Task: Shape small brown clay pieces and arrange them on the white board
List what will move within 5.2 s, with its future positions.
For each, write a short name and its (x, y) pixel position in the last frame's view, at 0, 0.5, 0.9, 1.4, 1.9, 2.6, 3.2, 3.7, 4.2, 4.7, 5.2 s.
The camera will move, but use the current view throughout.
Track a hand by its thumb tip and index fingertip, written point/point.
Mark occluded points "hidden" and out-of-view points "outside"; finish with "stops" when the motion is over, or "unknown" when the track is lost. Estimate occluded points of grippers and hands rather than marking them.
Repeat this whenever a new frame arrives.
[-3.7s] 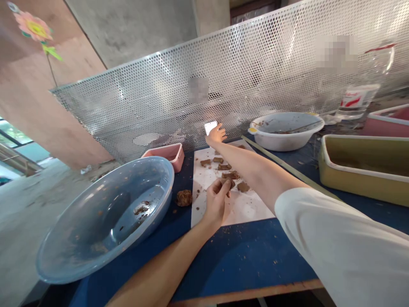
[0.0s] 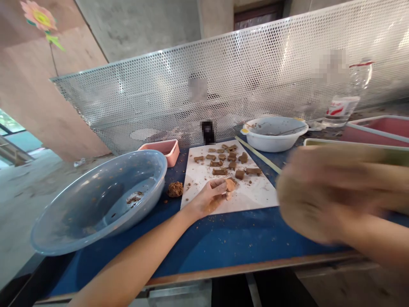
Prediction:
left hand: (227, 185)/(229, 192) (228, 186)/(231, 187) (229, 187)/(233, 189) (224, 181)/(228, 187) (224, 180)/(225, 184) (224, 180)/(228, 185) (225, 179)/(228, 185) (224, 177)/(228, 183) (225, 179)/(229, 187) (223, 178)/(227, 185) (225, 181)/(228, 184)

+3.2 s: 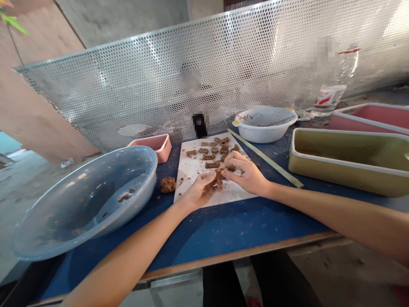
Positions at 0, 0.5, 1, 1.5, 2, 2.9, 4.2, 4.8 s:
small brown clay piece: (219, 174) (219, 174) (220, 175) (220, 175) (221, 175) (222, 175) (221, 189) (209, 196)
left hand: (215, 172)/(219, 177) (215, 170)/(219, 176) (216, 171)/(220, 179) (214, 171)/(219, 178) (216, 174)/(219, 176) (219, 176)/(222, 178) (196, 164)/(197, 169) (197, 166)/(198, 169)
right hand: (222, 171)/(220, 170) (221, 171)/(218, 171) (220, 173)/(220, 172) (220, 179)/(214, 169) (218, 183)/(215, 166) (218, 181)/(218, 173) (223, 195)/(218, 194) (224, 193)/(216, 191)

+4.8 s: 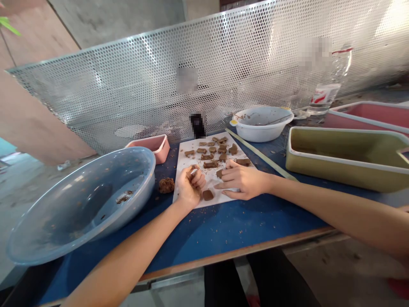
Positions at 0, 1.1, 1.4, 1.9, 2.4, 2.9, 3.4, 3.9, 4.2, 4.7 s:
small brown clay piece: (208, 195) (214, 187) (215, 187) (215, 190) (213, 189) (211, 189) (212, 189) (217, 186) (216, 186) (215, 180)
right hand: (223, 192)/(214, 190) (215, 192)/(218, 188) (216, 197)/(222, 196) (218, 191)/(216, 190) (218, 195)/(213, 192) (216, 196)/(209, 190) (216, 189)/(215, 187) (214, 191)/(219, 181) (217, 190)/(218, 189) (219, 182)/(217, 180)

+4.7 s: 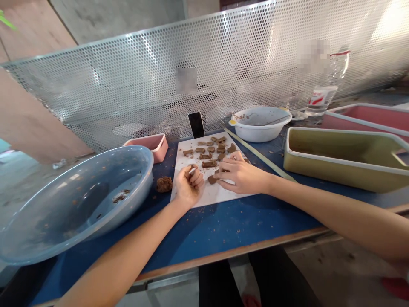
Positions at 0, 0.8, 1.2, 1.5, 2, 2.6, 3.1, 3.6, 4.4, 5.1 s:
small brown clay piece: (213, 179) (214, 179) (213, 180) (214, 179) (215, 187) stops
right hand: (217, 181)/(216, 180) (217, 183)/(212, 181) (217, 184)/(209, 182) (213, 185)/(210, 177) (214, 192)/(213, 186) (220, 184)/(216, 172) unknown

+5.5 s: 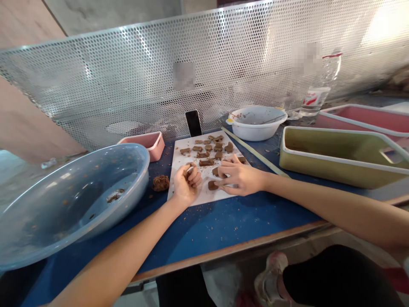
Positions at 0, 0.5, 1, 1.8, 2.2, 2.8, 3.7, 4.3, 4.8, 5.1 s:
right hand: (220, 188)/(217, 188) (220, 188)/(213, 186) (223, 192)/(218, 191) (219, 192)/(210, 186) (216, 186)/(207, 184) (213, 190)/(215, 185) unknown

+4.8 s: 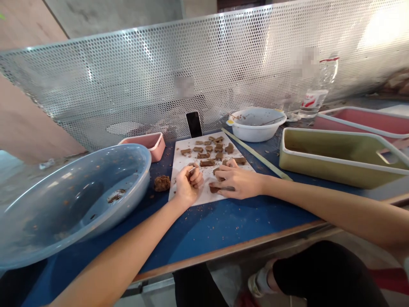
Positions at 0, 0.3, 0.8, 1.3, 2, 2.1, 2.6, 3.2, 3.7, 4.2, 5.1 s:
right hand: (217, 193)/(211, 189) (221, 191)/(214, 188) (219, 195)/(212, 190) (221, 193)/(221, 192) (222, 190)/(219, 189) (222, 190)/(219, 189) (221, 191)/(214, 187) (221, 193)/(216, 189) (222, 195)/(212, 190) (223, 191)/(215, 189) (219, 191)/(213, 186)

